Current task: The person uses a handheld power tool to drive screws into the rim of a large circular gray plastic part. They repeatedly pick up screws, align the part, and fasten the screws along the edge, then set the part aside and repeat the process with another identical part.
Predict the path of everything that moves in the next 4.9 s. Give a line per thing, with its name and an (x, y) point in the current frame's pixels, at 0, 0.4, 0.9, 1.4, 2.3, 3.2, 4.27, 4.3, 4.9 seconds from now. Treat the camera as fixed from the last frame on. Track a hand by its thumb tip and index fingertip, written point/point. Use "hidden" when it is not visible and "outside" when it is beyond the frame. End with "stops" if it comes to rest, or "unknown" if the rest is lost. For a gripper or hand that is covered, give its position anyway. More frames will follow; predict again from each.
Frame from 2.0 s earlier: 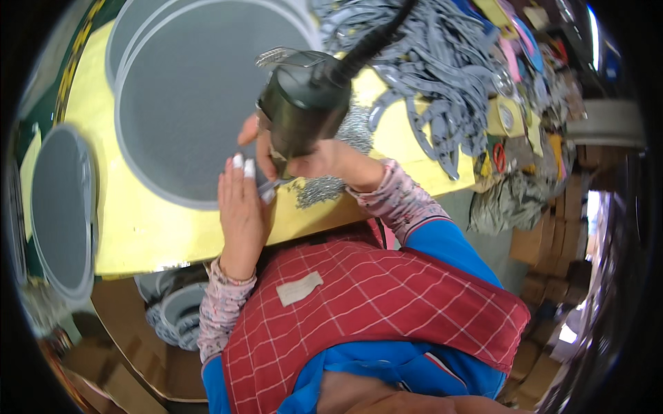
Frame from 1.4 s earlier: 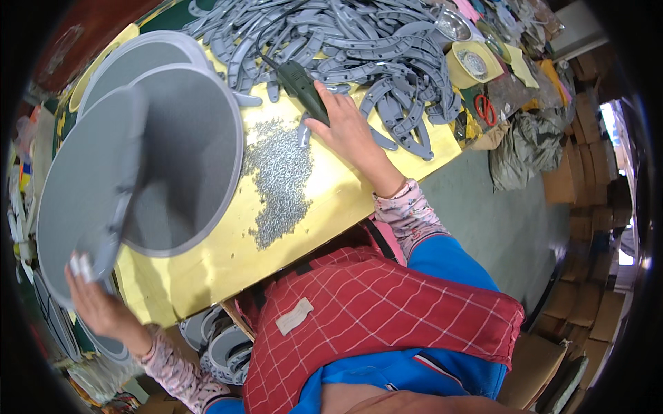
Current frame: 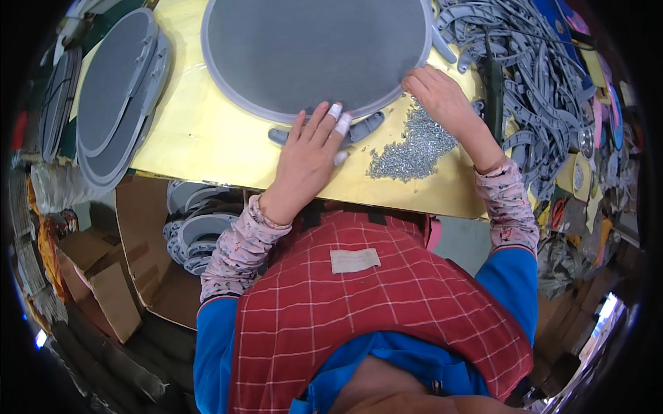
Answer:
dark green electric screwdriver: (494, 98) (494, 98) (494, 98) (494, 98) (494, 98) (497, 90) (526, 172) (521, 169) (504, 168)
round gray mesh screen: (316, 36) (316, 50) (327, 44) (327, 44) (327, 44) (317, 50) (327, 63) stops
curved gray handle cover: hidden hidden hidden hidden (327, 156) (325, 145) (357, 144) stops
left hand: (339, 153)/(349, 119) (319, 166)/(332, 146) (319, 169)/(328, 153) (331, 186)/(350, 168) (337, 173)/(346, 147) (323, 154)/(343, 138) (378, 165)/(395, 143) (380, 166)/(394, 144) (378, 161)/(383, 149)
right hand: (416, 94)/(409, 86) (414, 108)/(406, 99) (444, 122)/(445, 109) (536, 134)/(536, 112) (404, 136)/(404, 122) (483, 98)/(509, 90) (544, 226)/(531, 120) (542, 223)/(527, 117) (515, 228)/(500, 109)

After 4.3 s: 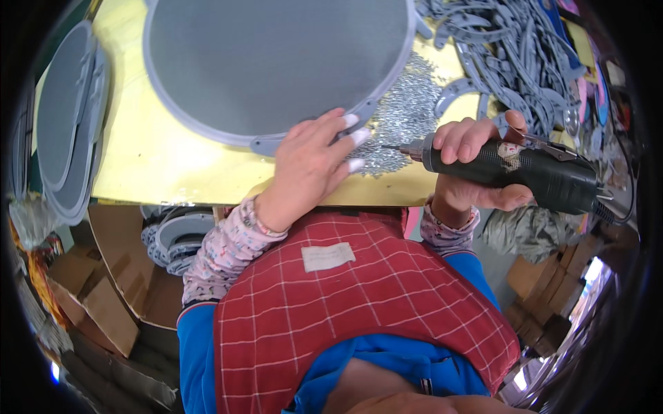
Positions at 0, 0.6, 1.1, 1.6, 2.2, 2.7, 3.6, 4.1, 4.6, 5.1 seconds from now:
dark green electric screwdriver: (508, 168) (488, 172) (489, 174) (491, 135) (468, 67) (494, 166) (461, 146) (466, 132) (493, 181) (448, 148)
round gray mesh screen: (278, 50) (280, 48) (279, 45) (272, 46) (269, 47) (275, 46) (264, 50) (256, 56) (260, 52) (249, 58)
left hand: (348, 157)/(363, 134) (347, 151)/(351, 139) (347, 149)/(355, 134) (347, 153)/(354, 140) (344, 156)/(349, 145) (352, 143)/(357, 129) (336, 147)/(351, 105) (347, 147)/(359, 122) (346, 153)/(351, 134) (286, 144)/(285, 124)
right hand: (528, 222)/(515, 107) (499, 234)/(486, 102) (499, 235)/(489, 106) (470, 165)/(454, 43) (435, 104)/(393, 30) (496, 241)/(472, 92) (426, 200)/(402, 93) (464, 190)/(411, 67) (485, 257)/(472, 118) (410, 216)/(374, 102)

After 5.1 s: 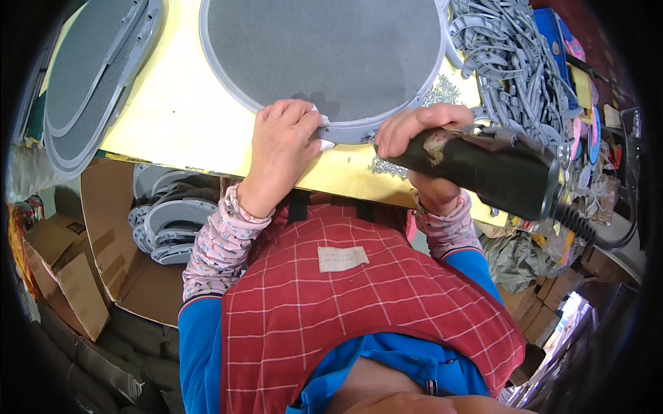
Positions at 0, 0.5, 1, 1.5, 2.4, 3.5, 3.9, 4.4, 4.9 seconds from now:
dark green electric screwdriver: (466, 166) (458, 177) (497, 232) (496, 229) (493, 208) (502, 96) (495, 97) stops
round gray mesh screen: (323, 43) (326, 51) (335, 47) (335, 47) (331, 41) outside (71, 41) (86, 55) (86, 55)
curved gray handle cover: (371, 130) (388, 129) (399, 133) (399, 133) (397, 124) (357, 80) (222, 35) (125, 30) (125, 30)
curved gray ribbed handle half: hidden hidden hidden hidden hidden hidden (548, 127) (455, 149) (343, 121)
left hand: (312, 140)/(319, 119) (326, 151)/(332, 134) (338, 167)/(344, 158) (337, 163)/(340, 157) (334, 140)/(332, 124) (243, 66)/(262, 39) (61, 103)/(61, 83) (359, 155)/(362, 90) (308, 147)/(321, 131)
right hand: (452, 211)/(430, 111) (461, 219)/(414, 100) (478, 260)/(465, 137) (474, 265)/(474, 147) (468, 240)/(461, 103) (464, 102)/(494, 91) (545, 132)/(546, 131) (466, 131)/(456, 121) (419, 29)/(420, 20)

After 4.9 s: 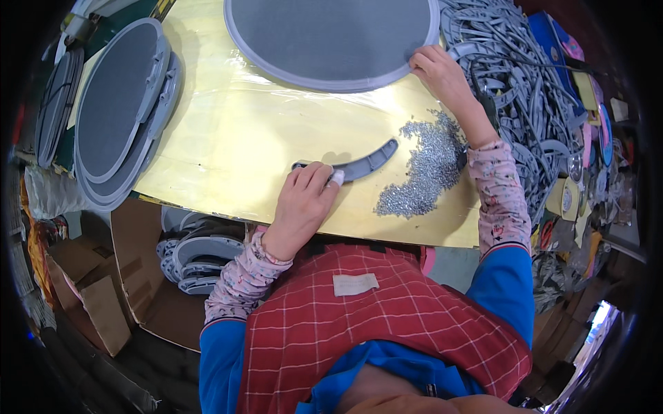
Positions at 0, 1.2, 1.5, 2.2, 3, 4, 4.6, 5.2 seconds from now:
dark green electric screwdriver: (485, 106) (485, 106) (485, 106) (485, 106) (485, 106) (535, 204) (511, 199) (499, 208)
round gray mesh screen: (331, 21) (350, 77) (350, 77) (350, 77) (338, 80) (352, 94) (343, 102) (340, 99)
curved gray ribbed handle half: (352, 169) (376, 173) (384, 175) (384, 175) hidden hidden hidden hidden
curved gray handle cover: hidden hidden (510, 144) (375, 235) (351, 171) (358, 183) (363, 178) (362, 176)
left hand: (326, 191)/(336, 176) (320, 191)/(330, 180) (332, 204)/(346, 190) (351, 234)/(381, 213) (341, 182)/(361, 161) (360, 189)/(380, 172) (383, 200)/(396, 181) (381, 196)/(383, 186)
right hand: (417, 70)/(416, 61) (459, 146)/(465, 136) (514, 153)/(517, 142) (403, 215)/(387, 207) (401, 141)/(403, 133) (531, 214)/(523, 156) (532, 229)/(520, 154) (508, 246)/(497, 158)

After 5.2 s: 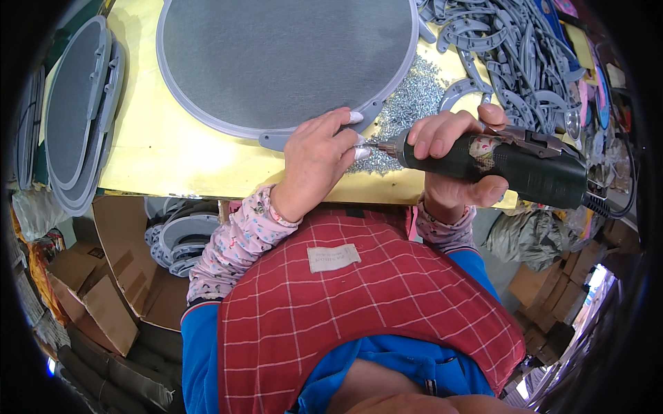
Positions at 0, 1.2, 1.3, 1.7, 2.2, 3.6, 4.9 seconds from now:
dark green electric screwdriver: (493, 162) (493, 191) (482, 184) (463, 143) (481, 179) (494, 168) (509, 132)
curved gray handle cover: (327, 130) (329, 131) (328, 131) (326, 132) (327, 130) (328, 131) (346, 126)
left hand: (352, 152)/(352, 140) (350, 153)/(352, 146) (351, 154)/(353, 146) (353, 154)/(359, 141) (351, 157)/(350, 144) (352, 150)/(359, 137) (357, 134)/(372, 107)
right hand: (506, 211)/(486, 98) (480, 246)/(486, 115) (465, 235)/(460, 107) (430, 181)/(408, 84) (467, 223)/(439, 105) (498, 222)/(478, 109) (504, 171)/(473, 64)

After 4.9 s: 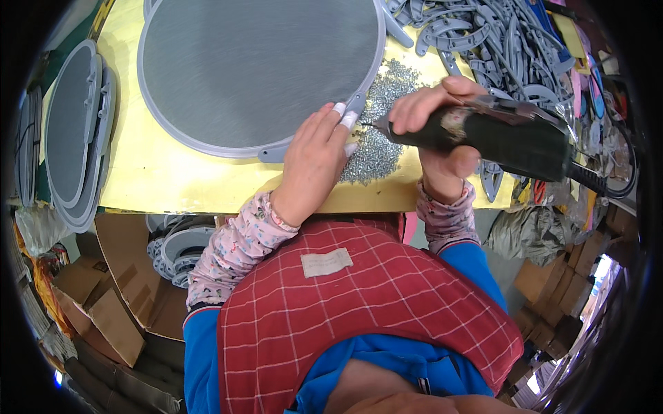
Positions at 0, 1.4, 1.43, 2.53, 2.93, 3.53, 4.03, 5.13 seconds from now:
dark green electric screwdriver: (482, 135) (359, 252) (358, 252) (385, 191) (383, 215) (300, 150) (419, 46) (466, 70)
round gray mesh screen: (261, 62) (207, 91) (207, 91) (207, 91) (211, 88) (207, 90) (272, 45) hidden
curved gray handle cover: (323, 140) (315, 144) (315, 144) (315, 144) (323, 140) (312, 141) (334, 128) hidden
left hand: (340, 145)/(351, 118) (315, 169)/(309, 158) (315, 169)/(309, 158) (307, 164)/(308, 152) (290, 159)/(280, 143) (293, 159)/(282, 138) (265, 149)/(268, 121) (276, 184)/(271, 152)
right hand: (475, 176)/(440, 68) (378, 277)/(342, 168) (375, 277)/(342, 169) (418, 240)/(367, 120) (421, 266)/(370, 122) (289, 198)/(276, 122) (397, 72)/(411, 41) (372, 170)/(356, 166)

